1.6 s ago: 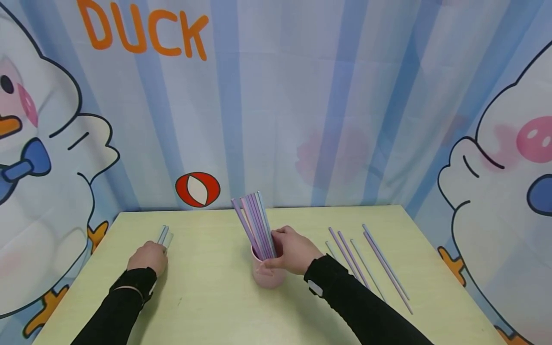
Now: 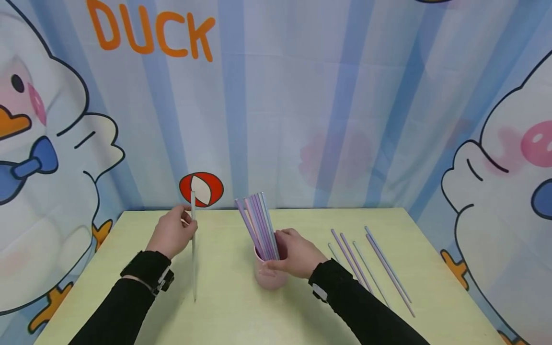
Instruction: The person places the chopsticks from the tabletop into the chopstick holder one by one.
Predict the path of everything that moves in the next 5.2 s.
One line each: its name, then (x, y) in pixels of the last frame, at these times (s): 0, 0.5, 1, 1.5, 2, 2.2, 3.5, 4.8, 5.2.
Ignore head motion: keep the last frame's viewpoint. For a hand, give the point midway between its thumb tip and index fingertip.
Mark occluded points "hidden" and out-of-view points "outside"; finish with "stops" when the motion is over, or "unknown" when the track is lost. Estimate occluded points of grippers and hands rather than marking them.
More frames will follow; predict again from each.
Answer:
pale green straw: (194, 246) (207, 211) (224, 205) (238, 216) (247, 226) stops
light blue straw: (170, 242) (170, 242) (170, 242) (170, 242) (170, 242) (170, 242) (170, 242) (167, 238) (171, 271)
left hand: (199, 212) (200, 186) (218, 185) (233, 195) (244, 211) (248, 215) (199, 235) (173, 249) (185, 250)

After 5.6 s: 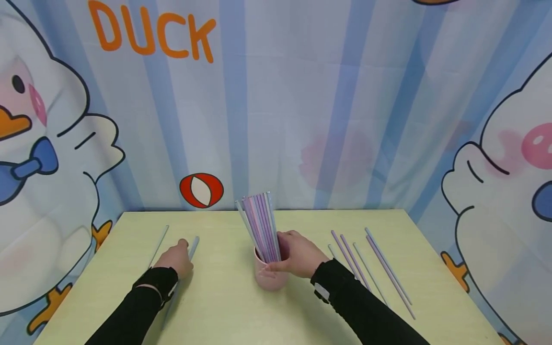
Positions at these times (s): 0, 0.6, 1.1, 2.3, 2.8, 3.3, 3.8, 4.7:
light blue straw: (185, 268) (193, 247) (201, 212) (240, 217) (246, 228) stops
pale green straw: (155, 254) (155, 254) (155, 254) (155, 254) (155, 254) (155, 254) (155, 254) (163, 233)
left hand: (194, 248) (198, 218) (201, 192) (238, 200) (245, 216) (246, 221) (232, 227) (172, 239)

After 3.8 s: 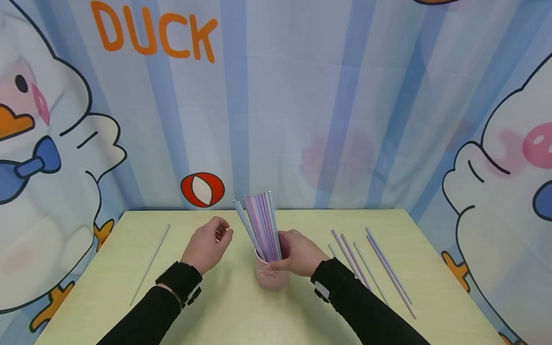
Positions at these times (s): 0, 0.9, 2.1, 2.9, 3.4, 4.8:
pale green straw: (150, 265) (164, 232) (177, 245) (188, 244) (200, 215) (241, 221)
left hand: (233, 226) (174, 238) (179, 249) (199, 222) (201, 195) (238, 203)

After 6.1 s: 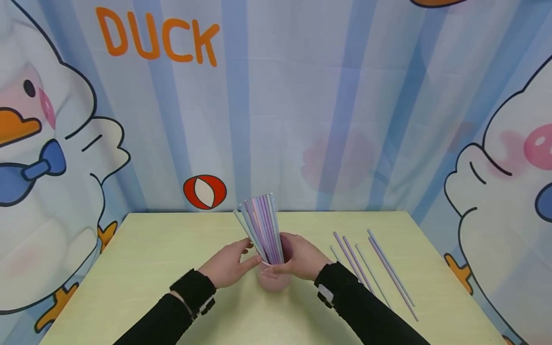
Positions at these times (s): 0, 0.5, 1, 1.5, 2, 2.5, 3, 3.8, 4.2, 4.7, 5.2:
light blue straw: hidden hidden (333, 279) (330, 276) (315, 256) (310, 258) (306, 262) (323, 242) (312, 210) (300, 198) (291, 215)
left hand: (261, 241) (281, 242) stops
right hand: (267, 247) (283, 241) (312, 239) (315, 257) (314, 260) (310, 261) (308, 259) (313, 219) (310, 193) (301, 184) (291, 201)

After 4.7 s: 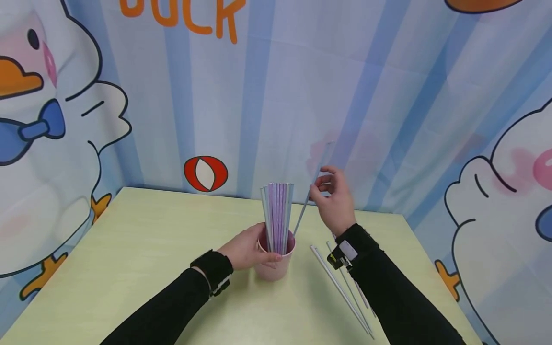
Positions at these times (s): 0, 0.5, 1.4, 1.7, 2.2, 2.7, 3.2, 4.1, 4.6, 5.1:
light blue straw: (310, 192) (297, 208) (293, 220) stops
pale pink straw: (339, 288) (339, 288) (339, 288) (339, 288) (339, 288) (331, 278) (323, 267) (329, 267) (329, 234) (328, 196)
right hand: (312, 178) (298, 194) (292, 214) (298, 217) (313, 246) (316, 257) (313, 260) (315, 238) (324, 202) (329, 175)

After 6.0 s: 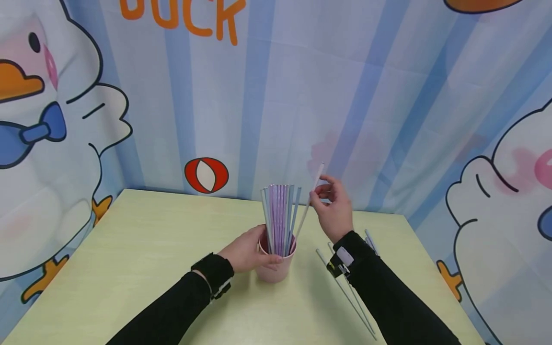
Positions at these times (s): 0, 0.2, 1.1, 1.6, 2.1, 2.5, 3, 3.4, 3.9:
pale pink straw: (307, 207) (302, 214) (297, 221) stops
pale green straw: (346, 293) (346, 293) (346, 293) (346, 293) (346, 293) (344, 291) (337, 289) (334, 273) (327, 240)
right hand: (311, 184) (305, 192) (299, 211) (314, 230) (322, 255) (322, 258) (316, 255) (317, 239) (325, 202)

